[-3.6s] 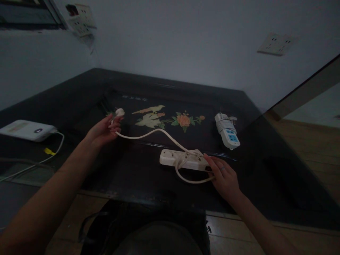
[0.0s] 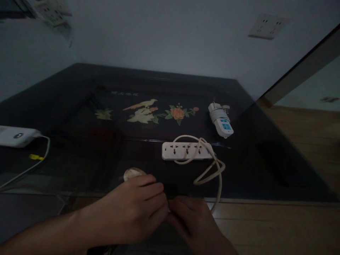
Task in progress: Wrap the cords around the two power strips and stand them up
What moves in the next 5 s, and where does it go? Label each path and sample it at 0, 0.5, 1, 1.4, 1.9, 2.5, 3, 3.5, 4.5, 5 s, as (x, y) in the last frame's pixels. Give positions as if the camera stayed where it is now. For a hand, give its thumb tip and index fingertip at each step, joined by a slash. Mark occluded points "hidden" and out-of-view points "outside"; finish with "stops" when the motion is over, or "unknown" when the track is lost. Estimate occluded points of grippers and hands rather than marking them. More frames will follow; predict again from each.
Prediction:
white Philips power strip with cord: (187, 151) (190, 150) (189, 150) (188, 148) (190, 145) (186, 152) (182, 151) stops
left hand: (166, 208)/(159, 211) (178, 163)/(182, 164) (206, 177)/(208, 175) (201, 172)/(206, 169) (186, 147)/(191, 140) (187, 155)/(190, 142) (188, 156)/(194, 145) (190, 151)/(192, 149) (164, 134)/(165, 132) (76, 94)/(70, 90)
right hand: (165, 216)/(164, 212) (205, 231)/(194, 225) unknown

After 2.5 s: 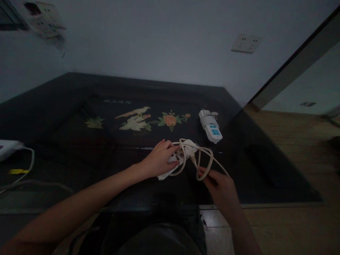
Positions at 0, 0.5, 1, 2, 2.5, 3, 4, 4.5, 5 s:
left hand: (178, 162)/(181, 148) (179, 163)/(185, 151) (181, 158)/(182, 156) (154, 142)/(155, 139) (65, 105)/(59, 101) (103, 131)/(103, 131) (156, 178)/(153, 174) (149, 188)/(152, 186) (133, 116)/(139, 121)
right hand: (202, 175)/(194, 170) (202, 167)/(194, 166) (201, 158)/(193, 156) (160, 178)/(160, 164) (164, 177)/(163, 165) (166, 178)/(163, 165) (165, 183)/(157, 164) (166, 178)/(160, 162) (174, 170)/(169, 161)

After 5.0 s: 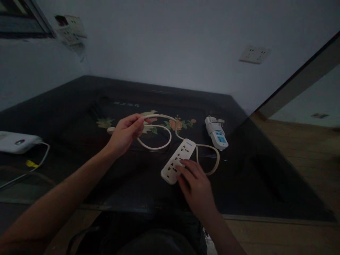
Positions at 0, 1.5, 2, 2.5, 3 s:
white Philips power strip with cord: (178, 161) (203, 166) (212, 161) (219, 179) (310, 145)
left hand: (145, 120)/(150, 124) (150, 150)/(153, 152) (182, 124)/(188, 128) (180, 123)/(177, 135) (166, 103)/(168, 113)
right hand: (180, 174)/(175, 165) (199, 163)/(204, 143) (210, 171)/(224, 148) (219, 194)/(240, 176) (288, 144)/outside

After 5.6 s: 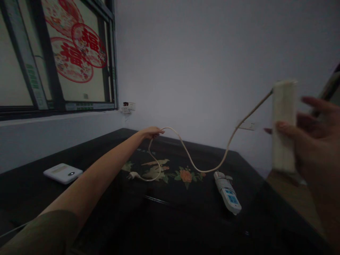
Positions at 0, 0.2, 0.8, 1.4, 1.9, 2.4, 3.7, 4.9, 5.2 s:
white Philips power strip with cord: (285, 127) (232, 154) (208, 183) (203, 191) (195, 199) (211, 182) (200, 158) (188, 168) (186, 167)
left hand: (165, 133)/(164, 132) (170, 124)/(170, 128) (173, 164)/(171, 167) (160, 155)/(158, 139) (196, 173)/(202, 176) (180, 157)/(183, 156) (189, 158)/(190, 158) (184, 156)/(197, 161) (186, 153)/(193, 158)

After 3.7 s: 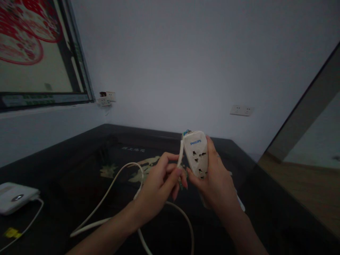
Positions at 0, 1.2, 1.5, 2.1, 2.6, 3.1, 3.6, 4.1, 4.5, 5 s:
white Philips power strip with cord: (198, 163) (182, 180) (179, 176) (149, 149) (164, 159) (170, 167) (168, 166) (162, 175) (166, 169) (163, 166)
left hand: (183, 167)/(184, 164) (175, 165)/(193, 165) (177, 158)/(188, 160) (136, 137)/(156, 139) (163, 145)/(167, 148) (168, 150)/(174, 150) (164, 147)/(175, 150) (150, 150)/(179, 165) (171, 157)/(175, 151) (171, 156)/(172, 148)
right hand: (189, 168)/(207, 136) (178, 181)/(189, 142) (180, 172)/(186, 144) (155, 215)/(148, 207) (162, 206)/(154, 186) (185, 167)/(180, 160) (186, 174)/(174, 170) (203, 165)/(198, 174) (193, 172)/(184, 159) (204, 162)/(196, 161)

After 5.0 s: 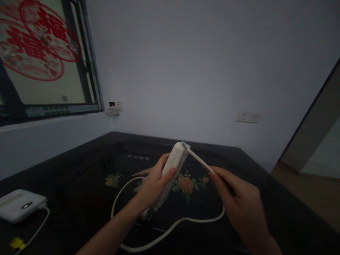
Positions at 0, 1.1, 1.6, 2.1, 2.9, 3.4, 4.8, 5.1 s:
white Philips power strip with cord: (169, 176) (177, 182) (174, 180) (173, 184) (165, 174) (162, 169) (184, 198) (187, 195)
left hand: (177, 166)/(177, 157) (178, 167)/(185, 173) (173, 161)/(184, 171) (165, 157)/(185, 170) (171, 163)/(171, 159) (167, 162)/(167, 153) (179, 212)/(188, 196) (186, 204)/(190, 194)
right hand: (212, 173)/(203, 171) (186, 188)/(177, 184) (202, 178)/(192, 174) (197, 180)/(187, 175) (182, 196)/(170, 173) (176, 187)/(181, 164) (196, 199)/(201, 191) (200, 189)/(204, 180)

